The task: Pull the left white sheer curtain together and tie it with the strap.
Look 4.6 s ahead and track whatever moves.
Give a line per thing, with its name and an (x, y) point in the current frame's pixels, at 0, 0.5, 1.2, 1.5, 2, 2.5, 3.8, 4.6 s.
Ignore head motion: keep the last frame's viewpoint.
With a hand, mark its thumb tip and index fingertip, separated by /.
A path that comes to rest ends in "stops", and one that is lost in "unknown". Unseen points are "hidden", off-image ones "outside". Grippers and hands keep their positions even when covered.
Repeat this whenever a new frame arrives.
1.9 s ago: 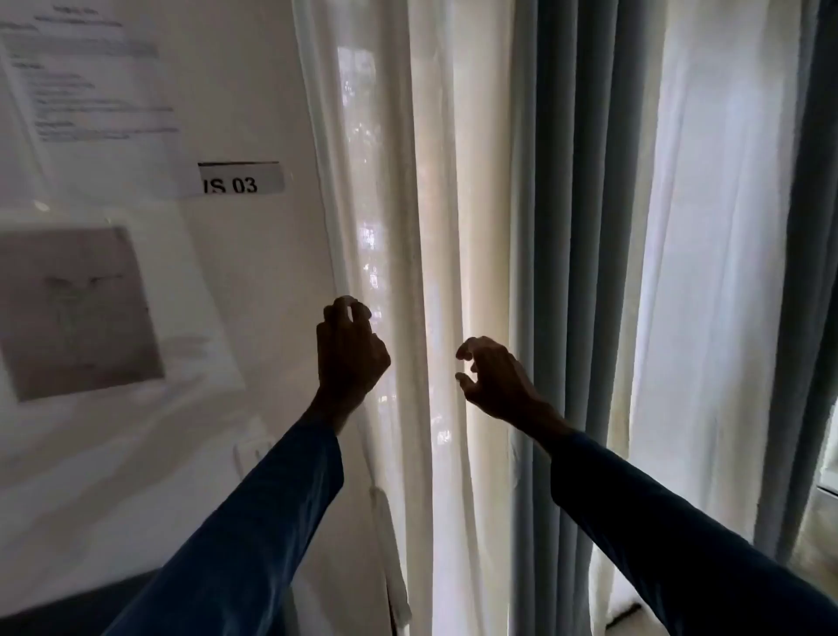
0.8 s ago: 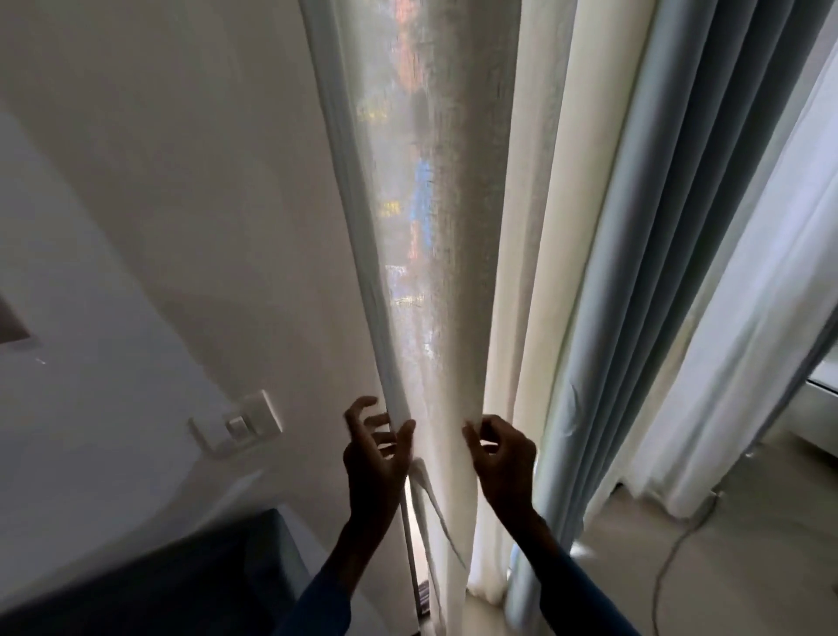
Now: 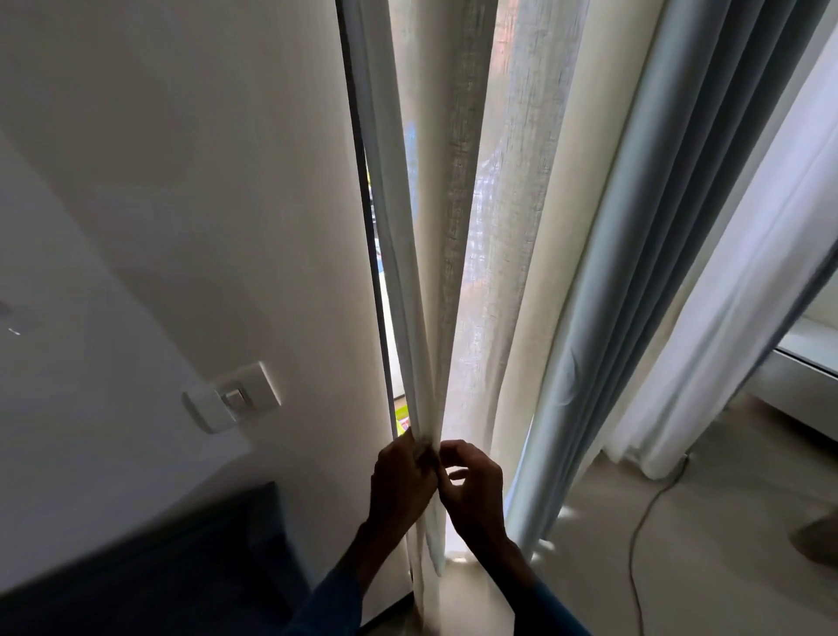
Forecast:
white sheer curtain: (465, 269) (468, 278) (465, 284) (463, 289) (476, 242) outside outside outside
left hand: (436, 451)/(431, 438) (436, 464)/(421, 451) (424, 477)/(404, 439) (420, 485)/(416, 454) (444, 363)/(424, 345) outside unknown
right hand: (432, 461)/(431, 455) (442, 472)/(440, 468) (466, 475)/(463, 467) (434, 485)/(430, 475) (428, 389)/(445, 371) outside unknown

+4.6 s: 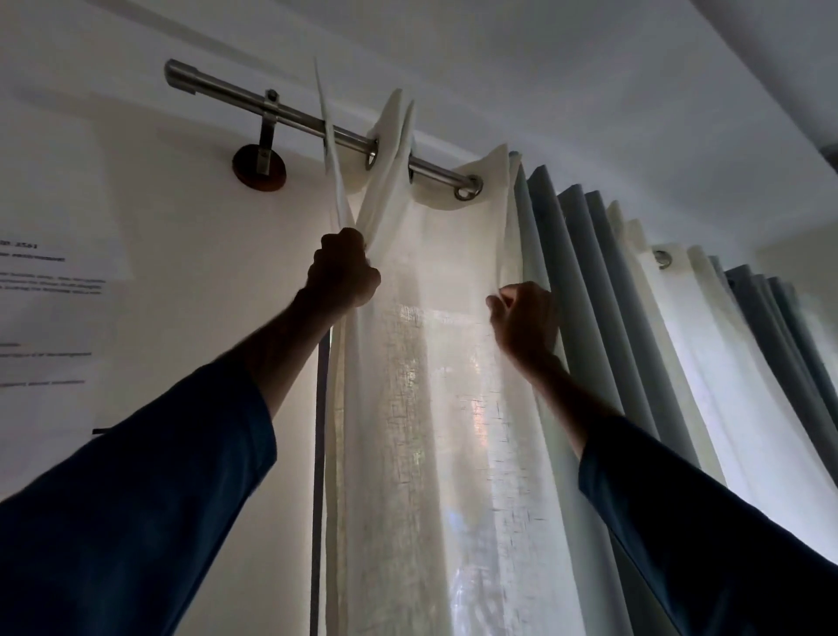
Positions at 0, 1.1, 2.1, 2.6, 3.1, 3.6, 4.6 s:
white sheer curtain: (432, 420) (456, 428) (404, 492) (422, 600) outside outside outside
left hand: (363, 263)/(352, 248) (400, 279)/(414, 252) (428, 341)/(401, 286) (451, 456)/(434, 470) outside/(435, 618) outside outside
right hand: (491, 299)/(503, 320) (518, 293)/(565, 283) (423, 350)/(428, 352) (455, 496)/(453, 515) outside outside outside

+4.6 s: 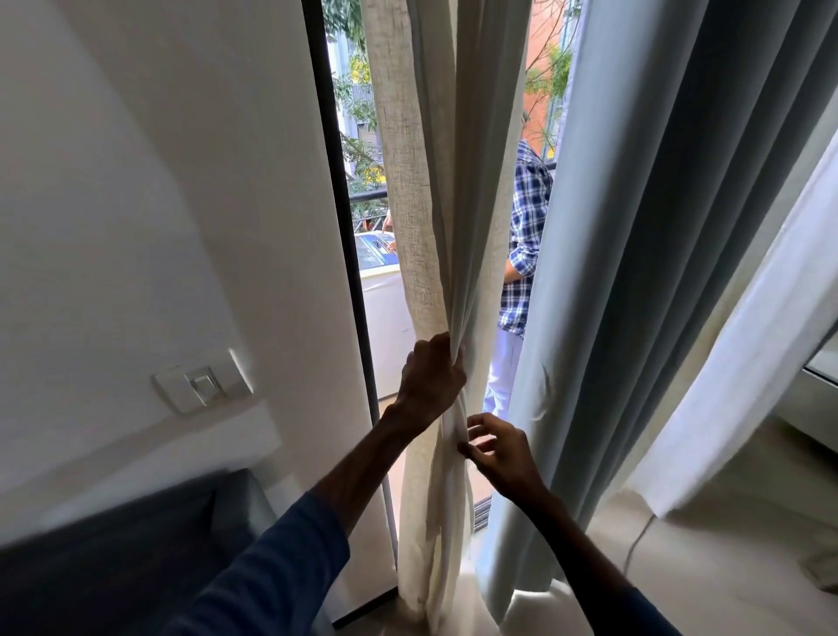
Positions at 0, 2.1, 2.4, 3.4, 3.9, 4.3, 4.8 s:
white sheer curtain: (452, 249) (444, 208) (439, 210) (426, 245) (430, 252) (426, 257) (436, 267)
white fabric tie strap: (452, 466) (467, 418) (455, 435) (441, 479) (448, 488) (421, 481) (410, 487)
left hand: (463, 341)/(451, 345) (457, 344)/(446, 327) (458, 359)/(443, 347) (456, 380)/(441, 382) (459, 383)/(443, 384) (460, 381)/(446, 387) (469, 395)/(451, 399)
right hand: (457, 444)/(465, 430) (446, 425)/(463, 419) (453, 436)/(455, 444) (433, 425)/(434, 430) (442, 431)/(438, 420) (453, 452)/(433, 419) (432, 447)/(482, 384)

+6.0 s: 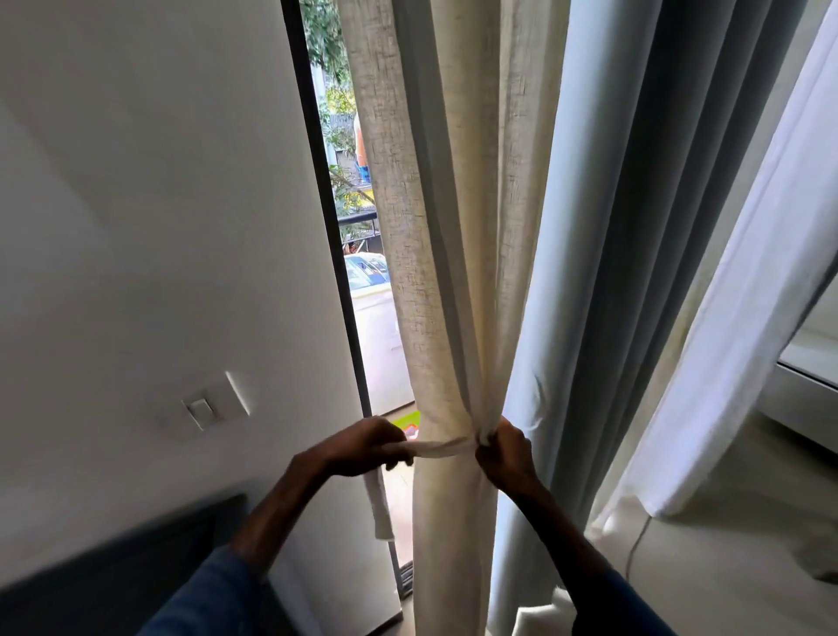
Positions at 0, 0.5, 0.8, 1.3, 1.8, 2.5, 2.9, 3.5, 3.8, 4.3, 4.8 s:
white sheer curtain: (458, 288) (455, 279) (471, 278) (453, 267) (436, 260) (450, 271) (455, 278) (467, 289) (462, 287) (461, 303) (448, 313)
white fabric tie strap: (426, 449) (435, 451) (459, 461) (493, 429) (491, 439) (436, 473) (398, 485) (445, 439) (453, 452) (453, 448) (443, 463)
left hand: (415, 446)/(407, 463) (413, 409)/(409, 400) (464, 428)/(475, 411) (473, 426)/(466, 415) (449, 386)/(433, 391) (464, 404)/(456, 431) (473, 431)/(457, 450) (433, 429)/(431, 424) (443, 433)/(421, 407) (438, 434)/(442, 447) (427, 457)/(436, 445)
right hand: (482, 446)/(485, 430) (457, 457)/(452, 442) (469, 452)/(460, 443) (473, 454)/(471, 416) (504, 436)/(496, 439) (426, 494)/(416, 473) (460, 446)/(468, 409) (459, 453)/(462, 441) (453, 455)/(455, 441) (438, 450)/(466, 407) (456, 473)/(445, 445)

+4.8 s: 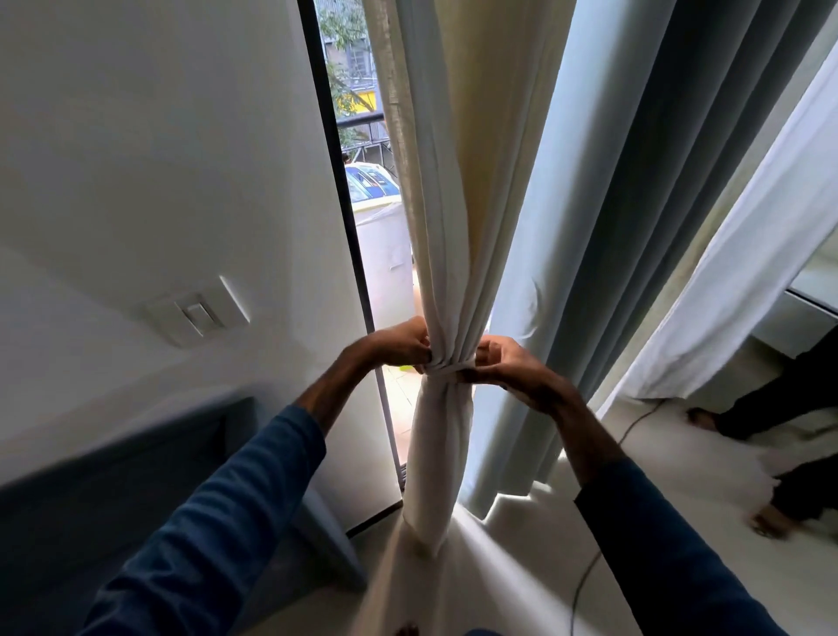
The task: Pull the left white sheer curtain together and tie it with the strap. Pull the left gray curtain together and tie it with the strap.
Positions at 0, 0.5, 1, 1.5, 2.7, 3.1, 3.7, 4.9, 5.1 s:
white sheer curtain: (458, 216) (464, 220) (465, 210) (456, 213) (450, 223) (446, 218) (432, 215) hidden hidden
white fabric tie strap: (448, 371) (457, 371) (481, 340) (463, 352) (449, 360) (450, 369) (442, 346) hidden hidden
left hand: (432, 365)/(441, 355) (444, 355)/(448, 341) (478, 331)/(446, 331) (461, 313)/(429, 317) (432, 354)/(433, 359) (433, 350)/(436, 358) (438, 322)/(416, 327) outside outside
right hand: (462, 380)/(451, 354) (486, 339)/(480, 340) (492, 336)/(491, 331) (473, 366)/(471, 366) (467, 359)/(456, 355) (448, 380)/(446, 359) (461, 357)/(452, 334) outside outside

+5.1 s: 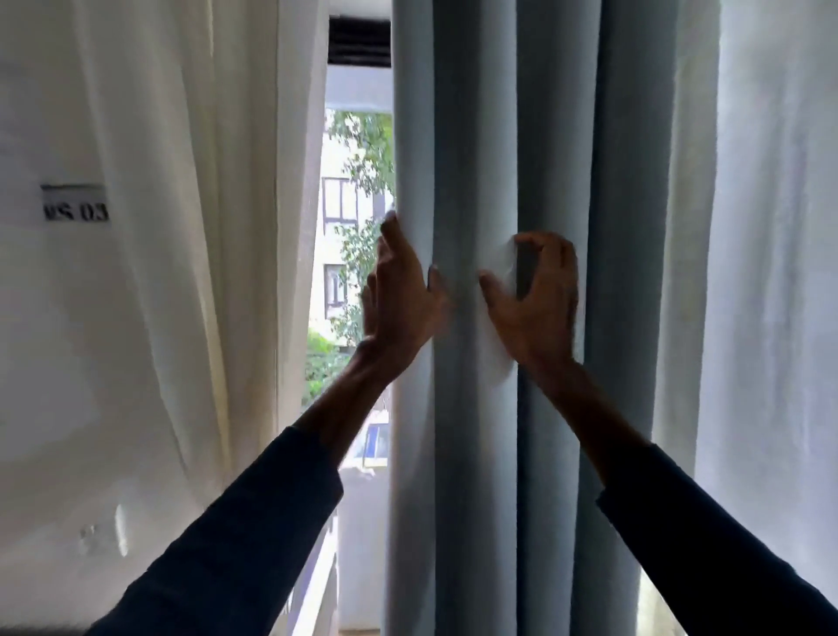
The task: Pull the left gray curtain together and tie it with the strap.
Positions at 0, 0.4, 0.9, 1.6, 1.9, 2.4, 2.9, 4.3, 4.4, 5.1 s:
gray eyelet curtain: (511, 341) (485, 259) (466, 193) (470, 176) (467, 176) (458, 182) (499, 177) (514, 181) (519, 185) (476, 177)
left hand: (440, 264)/(391, 212) (414, 152)/(362, 81) (383, 93)/(341, 19) (381, 56)/(381, 19) outside outside (397, 34)/outside (431, 71)/(417, 46) (430, 69)/(418, 50) (482, 74)/(454, 57)
right hand: (483, 275)/(519, 243) (467, 162)/(507, 123) (493, 64)/(501, 53) (425, 40)/(427, 53) outside outside (571, 15)/outside (616, 24)/outside (629, 36)/(694, 17) (494, 44)/(509, 51)

